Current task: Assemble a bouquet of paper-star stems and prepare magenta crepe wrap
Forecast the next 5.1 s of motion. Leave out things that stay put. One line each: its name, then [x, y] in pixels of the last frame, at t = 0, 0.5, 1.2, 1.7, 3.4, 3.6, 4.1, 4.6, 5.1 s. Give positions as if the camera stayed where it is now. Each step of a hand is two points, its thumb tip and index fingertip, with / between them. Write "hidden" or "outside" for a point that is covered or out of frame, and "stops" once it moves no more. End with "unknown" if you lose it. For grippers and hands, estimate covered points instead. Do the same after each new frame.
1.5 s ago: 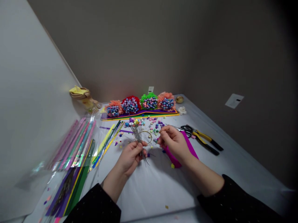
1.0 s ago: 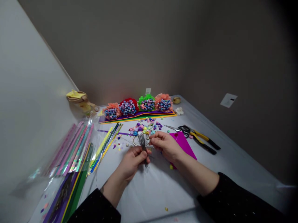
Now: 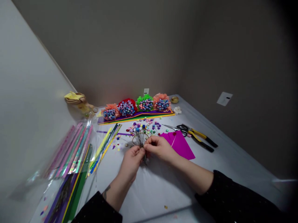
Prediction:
bouquet of paper-star wire stems: [140, 138] [138, 137] [143, 138] [146, 140] [141, 144] [141, 144] [138, 143] [136, 142] [140, 142]
left hand: [147, 148]/[145, 154] [147, 147]/[145, 152] [151, 151]/[150, 156] [149, 153]/[150, 159] [144, 152]/[146, 154] unknown
right hand: [143, 147]/[146, 148] [143, 148]/[148, 150] [147, 144]/[149, 147] [157, 136]/[152, 131] [160, 141]/[167, 131] [162, 135]/[166, 125] [158, 135]/[156, 133] [148, 159]/[147, 158] [153, 155]/[149, 154]

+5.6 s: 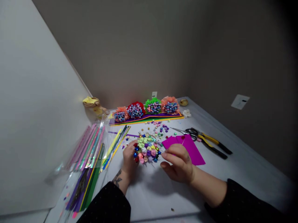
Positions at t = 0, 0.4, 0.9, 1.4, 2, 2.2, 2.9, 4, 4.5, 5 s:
bouquet of paper-star wire stems: [147, 150] [131, 142] [112, 133] [114, 131] [145, 141] [144, 140] [149, 140] [146, 140] [141, 138] [151, 141]
right hand: [165, 163]/[162, 156] [170, 142]/[168, 136] [157, 152]/[155, 154] [160, 147]/[157, 151] [157, 147]/[153, 152] [164, 141]/[163, 137] [162, 138]/[161, 138] [160, 148]/[156, 148] [181, 125]/[181, 124] [164, 136]/[162, 136]

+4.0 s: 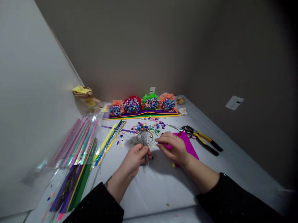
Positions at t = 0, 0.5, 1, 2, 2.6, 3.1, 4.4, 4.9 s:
bouquet of paper-star wire stems: [144, 136] [138, 134] [148, 137] [148, 135] [80, 125] [86, 125] [148, 135] [149, 136]
single paper-star wire stem: hidden hidden hidden hidden [119, 141] [119, 127] [157, 132] [158, 134]
left hand: [151, 146]/[149, 152] [147, 142]/[145, 148] [155, 149]/[151, 155] [154, 147]/[151, 152] [100, 128]/[101, 131] [104, 132]/[108, 133] [151, 151]/[149, 155] [152, 153]/[151, 157]
right hand: [159, 145]/[156, 144] [182, 122]/[181, 121] [163, 133]/[161, 132] [161, 136]/[166, 127] [124, 145]/[124, 144] [124, 130]/[125, 131] [161, 132]/[160, 133] [162, 134]/[160, 135]

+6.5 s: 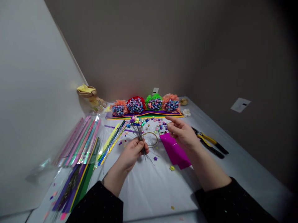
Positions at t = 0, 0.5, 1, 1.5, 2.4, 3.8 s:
bouquet of paper-star wire stems: [138, 128] [145, 134] [145, 134] [144, 132] [147, 138] [148, 140]
left hand: [146, 141]/[145, 143] [155, 145]/[153, 149] [156, 146]/[154, 150] [152, 143]/[151, 146] [147, 146]/[148, 147] unknown
right hand: [167, 126]/[166, 120] [160, 134]/[159, 132] [160, 133]/[157, 133] [154, 137]/[154, 138] [155, 150]/[156, 154] [156, 146]/[156, 148]

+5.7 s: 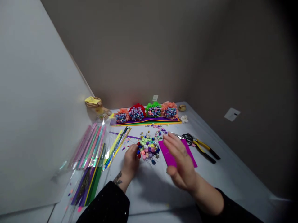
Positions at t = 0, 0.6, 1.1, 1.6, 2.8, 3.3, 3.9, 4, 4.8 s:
bouquet of paper-star wire stems: [148, 150] [149, 147] [148, 143] [147, 145] [147, 149] [156, 157] [155, 149] [156, 148] [165, 151]
left hand: [139, 152]/[141, 148] [140, 150]/[145, 147] [139, 150]/[142, 150] [141, 150]/[144, 151] [144, 154]/[147, 156] [152, 161]/[153, 164] [156, 160]/[156, 169] [156, 159]/[156, 167] [162, 166]/[160, 176]
right hand: [167, 168]/[163, 141] [146, 170]/[150, 140] [162, 166]/[164, 160] [155, 163]/[153, 162] [157, 158]/[157, 152] [156, 161]/[154, 162] unknown

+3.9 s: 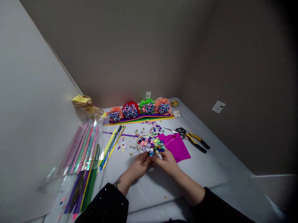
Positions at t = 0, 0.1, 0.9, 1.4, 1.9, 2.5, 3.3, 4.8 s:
bouquet of paper-star wire stems: [151, 146] [151, 144] [161, 146] [162, 145] [161, 147] [151, 141] [142, 137] [138, 138]
left hand: [152, 156]/[153, 165] [152, 155]/[153, 163] [159, 161]/[157, 171] [158, 157]/[157, 165] [156, 160]/[157, 167] [149, 152]/[149, 160] [142, 148]/[143, 155] [141, 147]/[144, 149]

